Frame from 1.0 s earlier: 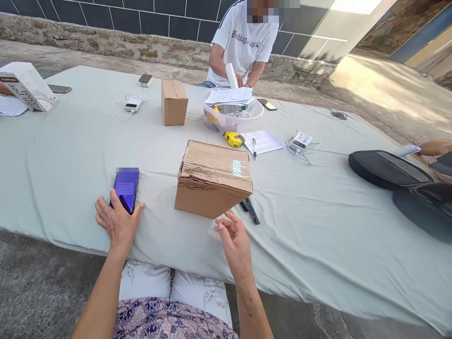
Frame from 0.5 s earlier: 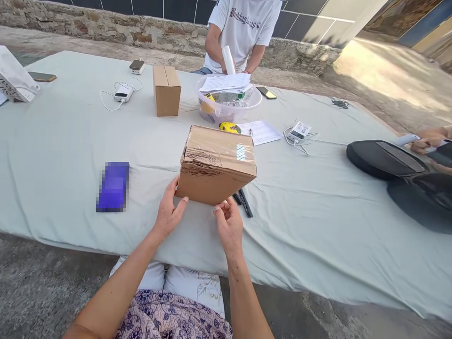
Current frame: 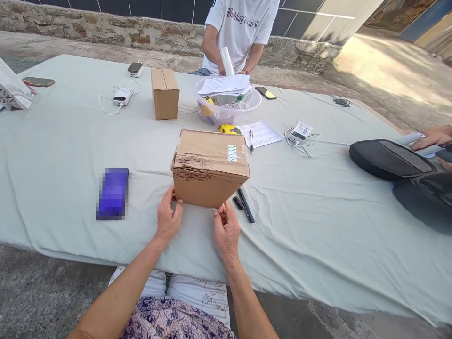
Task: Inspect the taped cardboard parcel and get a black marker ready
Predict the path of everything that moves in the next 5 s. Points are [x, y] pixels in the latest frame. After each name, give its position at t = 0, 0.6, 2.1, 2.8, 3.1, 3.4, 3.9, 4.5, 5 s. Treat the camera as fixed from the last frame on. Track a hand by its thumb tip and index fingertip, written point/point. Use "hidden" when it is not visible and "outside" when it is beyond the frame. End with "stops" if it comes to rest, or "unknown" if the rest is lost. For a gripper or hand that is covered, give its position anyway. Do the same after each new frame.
taped cardboard parcel with scribbled corner: [210, 169] [207, 174] [190, 185] [194, 202] [198, 195] [193, 193] [201, 198] [204, 190] [189, 190]
left hand: [180, 201]/[178, 188] [186, 206]/[186, 202] [147, 179]/[157, 168] [142, 205]/[145, 185] [148, 210]/[146, 189] [148, 214]/[143, 198] [141, 217]/[144, 201] [146, 211]/[154, 194] [152, 212]/[151, 198]
right hand: [217, 212]/[220, 197] [227, 212]/[235, 200] [212, 206]/[213, 196] [235, 234]/[252, 212] [243, 239]/[248, 215] [256, 253]/[240, 225] [244, 233]/[233, 219] [241, 232]/[234, 218] [233, 235]/[229, 221]

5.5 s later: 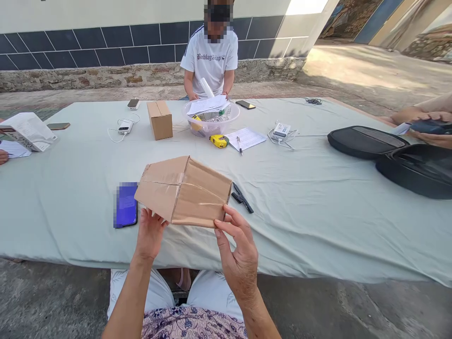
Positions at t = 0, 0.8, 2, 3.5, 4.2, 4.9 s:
taped cardboard parcel with scribbled corner: [184, 192] [176, 204] [201, 192] [194, 193] [180, 199] [176, 201]
left hand: [145, 205]/[158, 197] [143, 207]/[155, 201] [176, 212]/[178, 196] [172, 211]/[177, 205] [161, 217]/[176, 200] [151, 212]/[172, 204]
right hand: [219, 229]/[213, 223] [228, 231]/[229, 211] [223, 225]/[224, 214] [224, 228]/[233, 211] [197, 240]/[194, 227] [237, 229]/[237, 216]

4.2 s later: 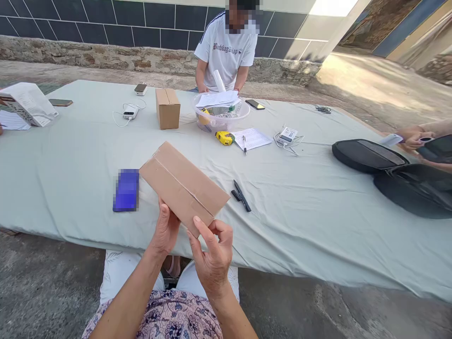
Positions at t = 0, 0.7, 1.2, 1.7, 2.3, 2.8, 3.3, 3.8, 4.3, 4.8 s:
taped cardboard parcel with scribbled corner: [184, 188] [178, 190] [195, 217] [210, 215] [206, 208] [194, 196] [198, 193] [202, 202] [205, 190] [205, 189]
left hand: [164, 203]/[178, 189] [152, 198]/[173, 193] unknown
right hand: [196, 229]/[196, 216] [238, 223]/[238, 211] [252, 216]/[228, 194] [248, 213]/[241, 196] [211, 221]/[236, 194] [202, 222]/[223, 199] [189, 234]/[188, 213] [224, 223]/[237, 209] [206, 219]/[222, 205] [207, 217]/[223, 203]

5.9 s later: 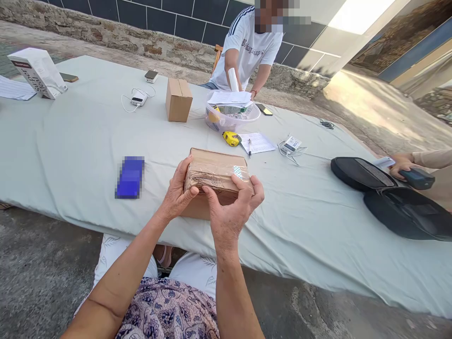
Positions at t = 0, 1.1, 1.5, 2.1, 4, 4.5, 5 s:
black marker: hidden hidden hidden [264, 201] [184, 222] [251, 243] [265, 201]
left hand: [196, 189]/[192, 156] [197, 216]/[182, 172] unknown
right hand: [204, 185]/[230, 176] [245, 195]/[249, 190] [240, 200]/[244, 202] [266, 199]/[261, 194] [181, 216]/[172, 216] [233, 232]/[233, 231] [252, 199]/[257, 195]

